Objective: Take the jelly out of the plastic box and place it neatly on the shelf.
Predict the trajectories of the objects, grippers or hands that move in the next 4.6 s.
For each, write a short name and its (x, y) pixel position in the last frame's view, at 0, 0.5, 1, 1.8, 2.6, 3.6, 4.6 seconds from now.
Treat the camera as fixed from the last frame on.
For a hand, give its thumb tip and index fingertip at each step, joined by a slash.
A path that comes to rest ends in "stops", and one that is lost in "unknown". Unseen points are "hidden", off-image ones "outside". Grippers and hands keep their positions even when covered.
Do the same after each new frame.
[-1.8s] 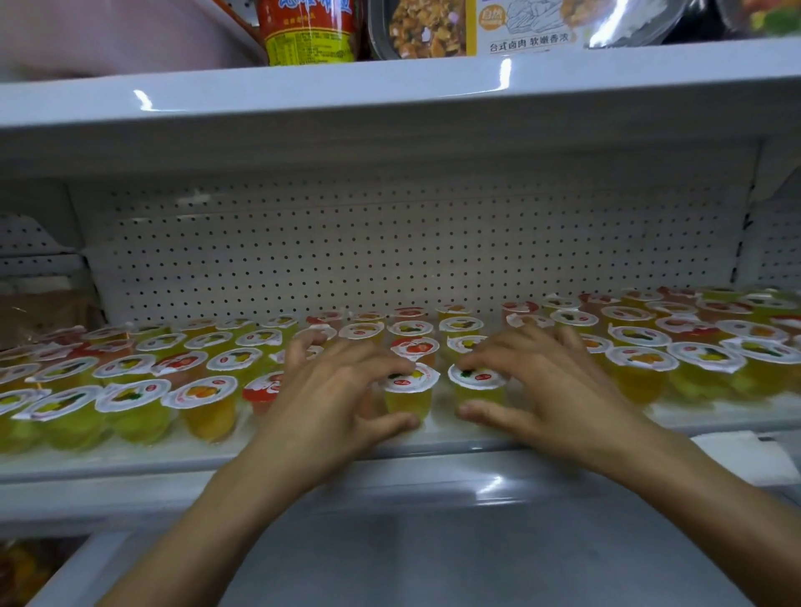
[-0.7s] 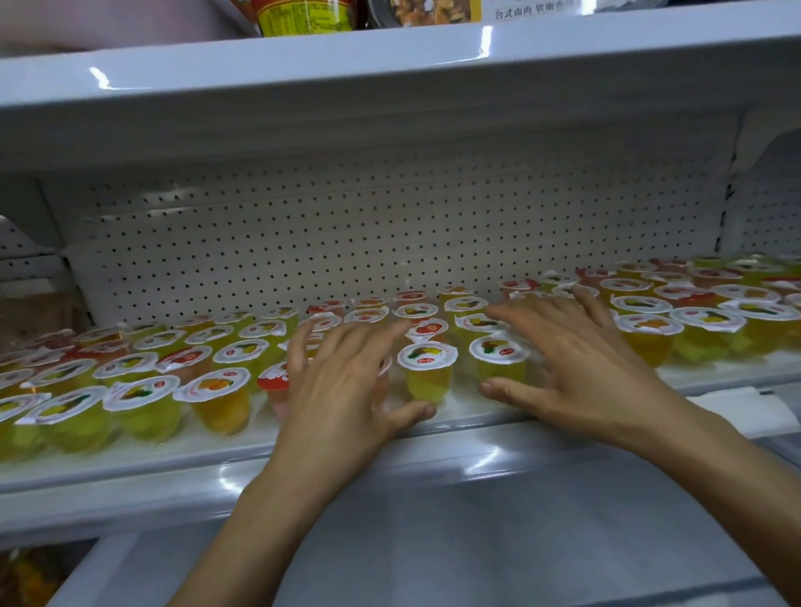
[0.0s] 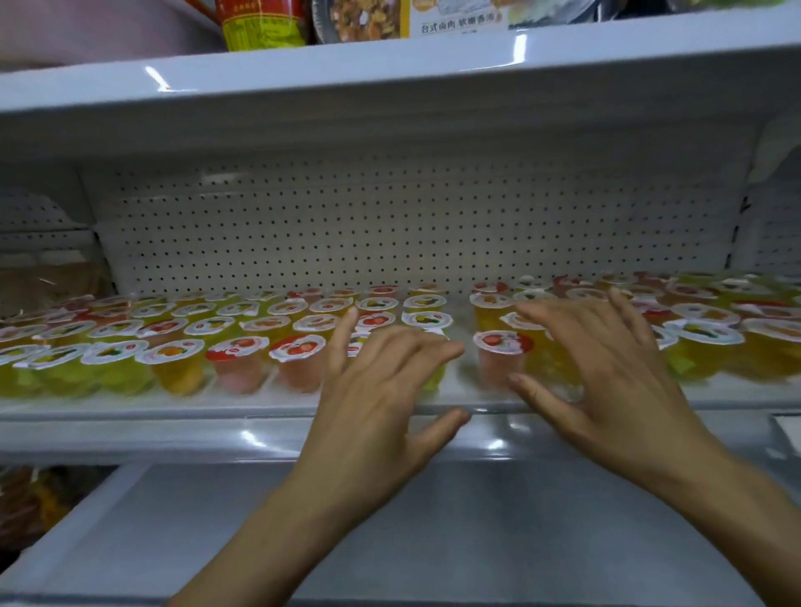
orange jelly cup: hidden (525, 331) (525, 331) (525, 331) (505, 326) (482, 326) (482, 326)
green pineapple jelly cup: hidden hidden hidden (609, 319) (565, 319) (542, 325) (542, 325)
pink strawberry jelly cup: hidden (494, 288) (494, 288) (494, 288) (494, 288) (494, 288) (465, 289)
green pineapple jelly cup: hidden hidden (535, 284) (535, 284) (535, 284) (535, 284) (505, 286)
left hand: (472, 409)/(464, 349) (542, 373)/(518, 314) (507, 382)/(494, 307) (535, 314)/(509, 289) (511, 331)/(513, 307) (499, 255)/(497, 255) (479, 291)/(466, 289)
right hand: (515, 374)/(515, 310) (579, 380)/(575, 328) (561, 383)/(547, 339) (604, 317)/(576, 293) (553, 327)/(546, 305) (544, 265)/(529, 261) (501, 286)/(491, 287)

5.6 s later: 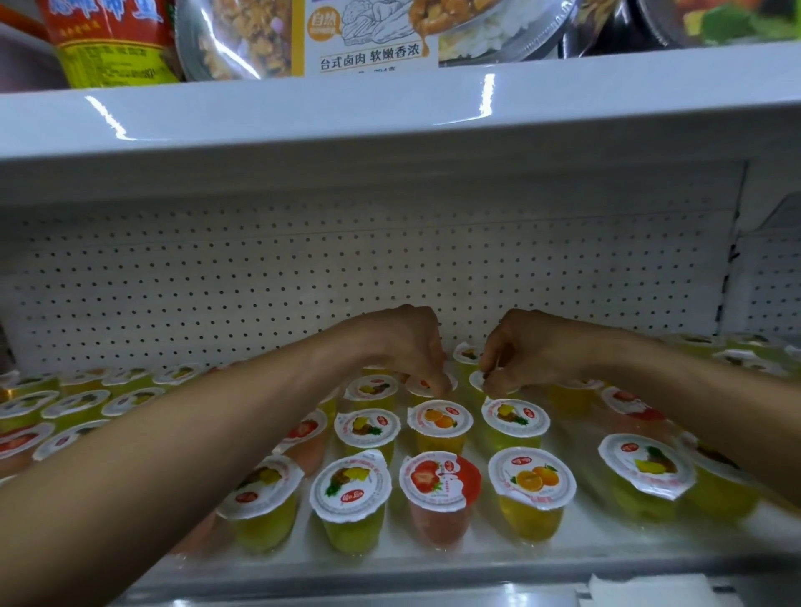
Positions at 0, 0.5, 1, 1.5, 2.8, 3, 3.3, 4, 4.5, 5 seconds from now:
green pineapple jelly cup: (516, 426) (516, 426) (509, 422) (503, 421) hidden hidden hidden hidden (556, 448) (550, 440)
green pineapple jelly cup: (645, 478) (645, 478) (645, 478) (645, 478) (667, 491) (693, 502) (693, 502) (643, 503) (631, 496) (631, 496)
green pineapple jelly cup: (720, 482) (720, 482) (720, 482) (720, 482) (746, 487) (733, 481) (708, 472) (708, 484) (701, 479) (710, 487)
left hand: (450, 394)/(430, 386) (445, 378)/(432, 365) (464, 432)/(452, 414) (455, 427)/(449, 394) (778, 546)/(676, 420) (783, 575)/(640, 435) (737, 542)/(630, 432) (720, 565)/(630, 435) (582, 546)/(554, 476) (694, 524)/(612, 448)
right hand: (478, 391)/(477, 379) (464, 379)/(470, 377) (498, 433)/(483, 407) (494, 429)/(485, 403) outside/(732, 446) (796, 529)/(721, 445) (744, 513)/(685, 444) (733, 524)/(690, 459) (734, 529)/(685, 456) (745, 536)/(683, 459)

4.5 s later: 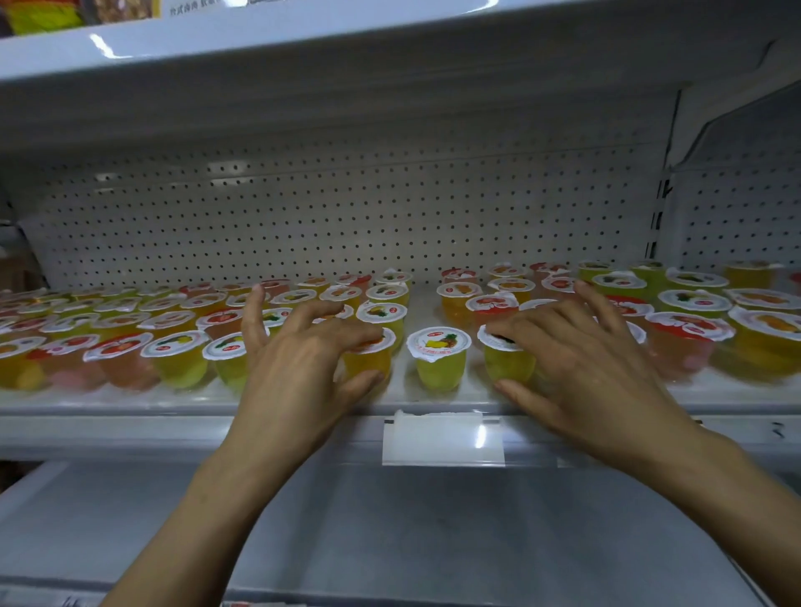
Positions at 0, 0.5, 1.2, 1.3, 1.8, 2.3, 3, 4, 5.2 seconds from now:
pink strawberry jelly cup: (492, 308) (492, 308) (485, 311) (477, 310) (434, 317) (441, 318) stops
orange jelly cup: (458, 299) (458, 299) (458, 299) (458, 299) (458, 299) (458, 299) (441, 297) (442, 301) hidden
pink strawberry jelly cup: (459, 275) (459, 275) (459, 275) (459, 275) (459, 275) (459, 275) hidden (435, 276) (441, 273)
left hand: (384, 384)/(384, 343) (428, 353)/(415, 318) (395, 306)/(389, 318) (393, 301)/(368, 327) (384, 315)/(376, 329) (389, 284)/(398, 293) (386, 294)/(396, 301) (388, 298)/(399, 293) (454, 308)/(457, 297)
right hand: (505, 380)/(498, 336) (499, 379)/(493, 336) (475, 319)/(469, 302) (465, 317)/(462, 303) (432, 323)/(425, 309) (462, 257)/(455, 260) (444, 283)/(426, 283) (440, 279)/(430, 276) (499, 287)/(489, 282)

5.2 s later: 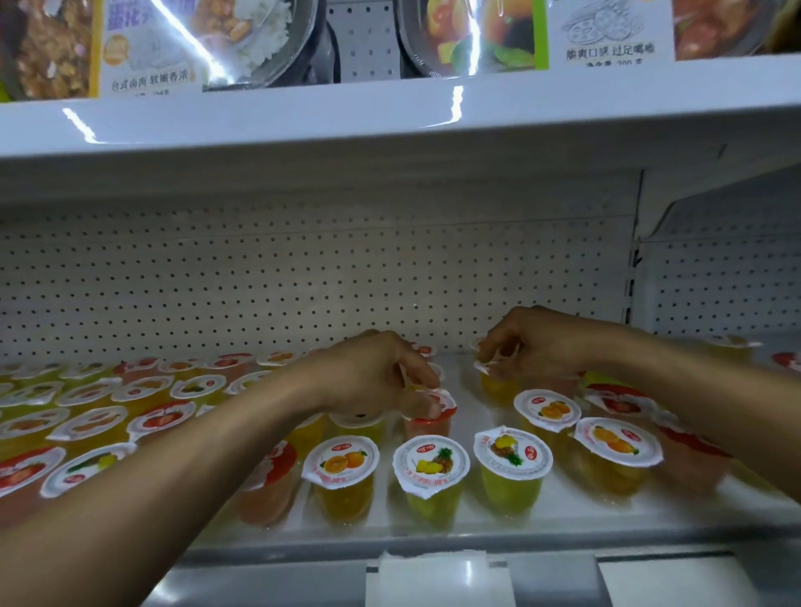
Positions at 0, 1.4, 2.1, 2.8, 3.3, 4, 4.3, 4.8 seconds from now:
orange jelly cup: (499, 379) (487, 405) (487, 405) (487, 405) (487, 405) (487, 405) (485, 404) (493, 405)
pink strawberry jelly cup: hidden hidden (538, 346) (469, 345) (463, 346) stops
left hand: (444, 406)/(444, 388) (419, 380)/(426, 371) (417, 356)/(428, 352) (420, 360)/(427, 354) (411, 355)/(425, 345) (429, 380)/(440, 373) (443, 409)/(446, 402) (495, 426)/(484, 390)
right hand: (487, 371)/(475, 362) (470, 366)/(452, 353) (518, 339)/(516, 326) (458, 350)/(456, 344) (461, 327)/(454, 326) (474, 361)/(468, 361) (477, 395)/(471, 385) (496, 384)/(489, 375)

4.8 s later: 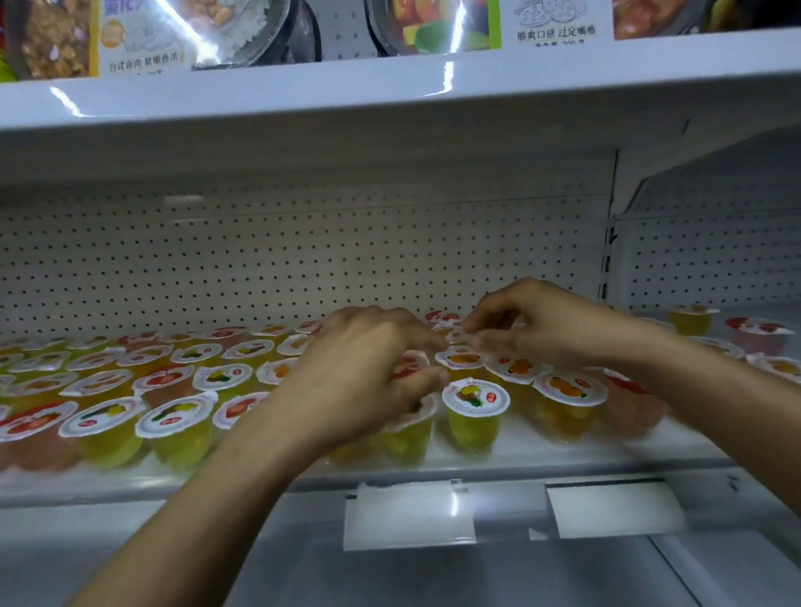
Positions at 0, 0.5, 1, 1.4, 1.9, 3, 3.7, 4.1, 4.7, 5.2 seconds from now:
orange jelly cup: (568, 403) (568, 403) (567, 405) (563, 403) (546, 415) stops
pink strawberry jelly cup: (528, 338) (528, 338) (528, 338) (528, 338) (528, 338) hidden (515, 335) (489, 338) (498, 340) (498, 340)
green pineapple jelly cup: hidden hidden (559, 320) (559, 320) (559, 320) hidden hidden hidden (552, 317) (497, 319)
left hand: (456, 370)/(452, 345) (527, 461)/(503, 396) (540, 467)/(509, 399) (515, 462)/(501, 404) (502, 453)/(499, 407) (527, 456)/(509, 401) (454, 323)/(460, 319) (453, 336)/(462, 339) (456, 326)/(460, 318) (459, 328)/(458, 324)
right hand: (465, 342)/(460, 336) (550, 387)/(536, 367) (591, 449)/(561, 391) (557, 427)/(546, 388) (539, 446)/(527, 397) (487, 360)/(516, 352) (521, 351)/(503, 329) (497, 345)/(481, 330) (544, 314)/(544, 303) (504, 325)/(491, 313)

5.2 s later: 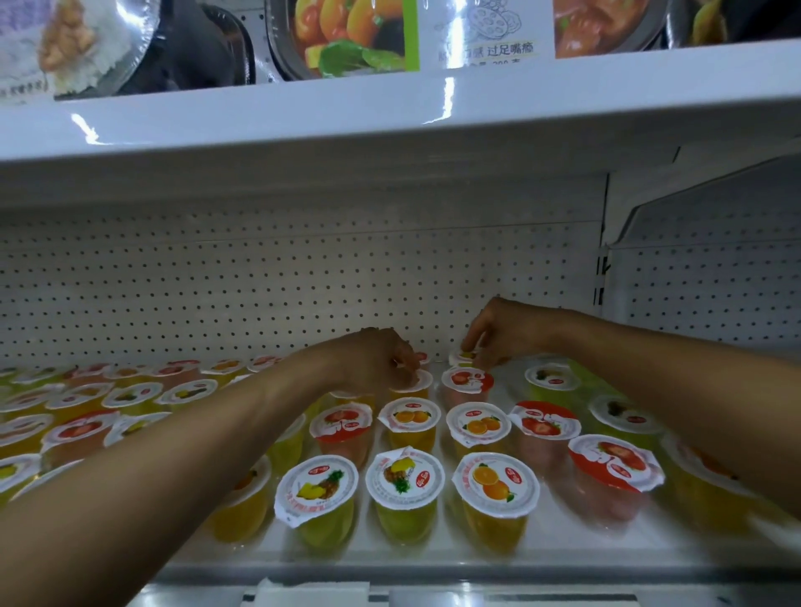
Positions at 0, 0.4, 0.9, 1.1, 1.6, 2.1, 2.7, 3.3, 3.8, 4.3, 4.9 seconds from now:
pink strawberry jelly cup: (612, 478) (612, 478) (612, 478) (612, 478) (612, 478) (602, 490) (581, 487) stops
green pineapple jelly cup: (552, 384) (552, 384) (552, 384) (552, 384) (552, 384) (552, 384) (552, 384) (553, 381) (519, 380) stops
green pineapple jelly cup: (590, 367) (590, 367) (590, 367) (590, 367) (590, 367) (590, 367) hidden hidden hidden (590, 363) (512, 354)
left hand: (419, 373)/(422, 366) (419, 375)/(425, 361) (447, 378)/(461, 376) (448, 382)/(459, 382) (538, 414)/(517, 443) (520, 528)/(510, 448) (532, 415)/(540, 395) (546, 436)/(548, 411) (466, 382)/(475, 388) (466, 356)/(474, 355) (453, 362)/(463, 366)
right hand: (475, 368)/(463, 351) (461, 366)/(449, 349) (492, 392)/(468, 385) (495, 390)/(474, 384) (544, 430)/(529, 411) (592, 522)/(563, 438) (613, 416)/(587, 403) (563, 399)/(532, 375) (528, 397)/(511, 376) (588, 361)/(580, 339) (528, 361)/(506, 351)

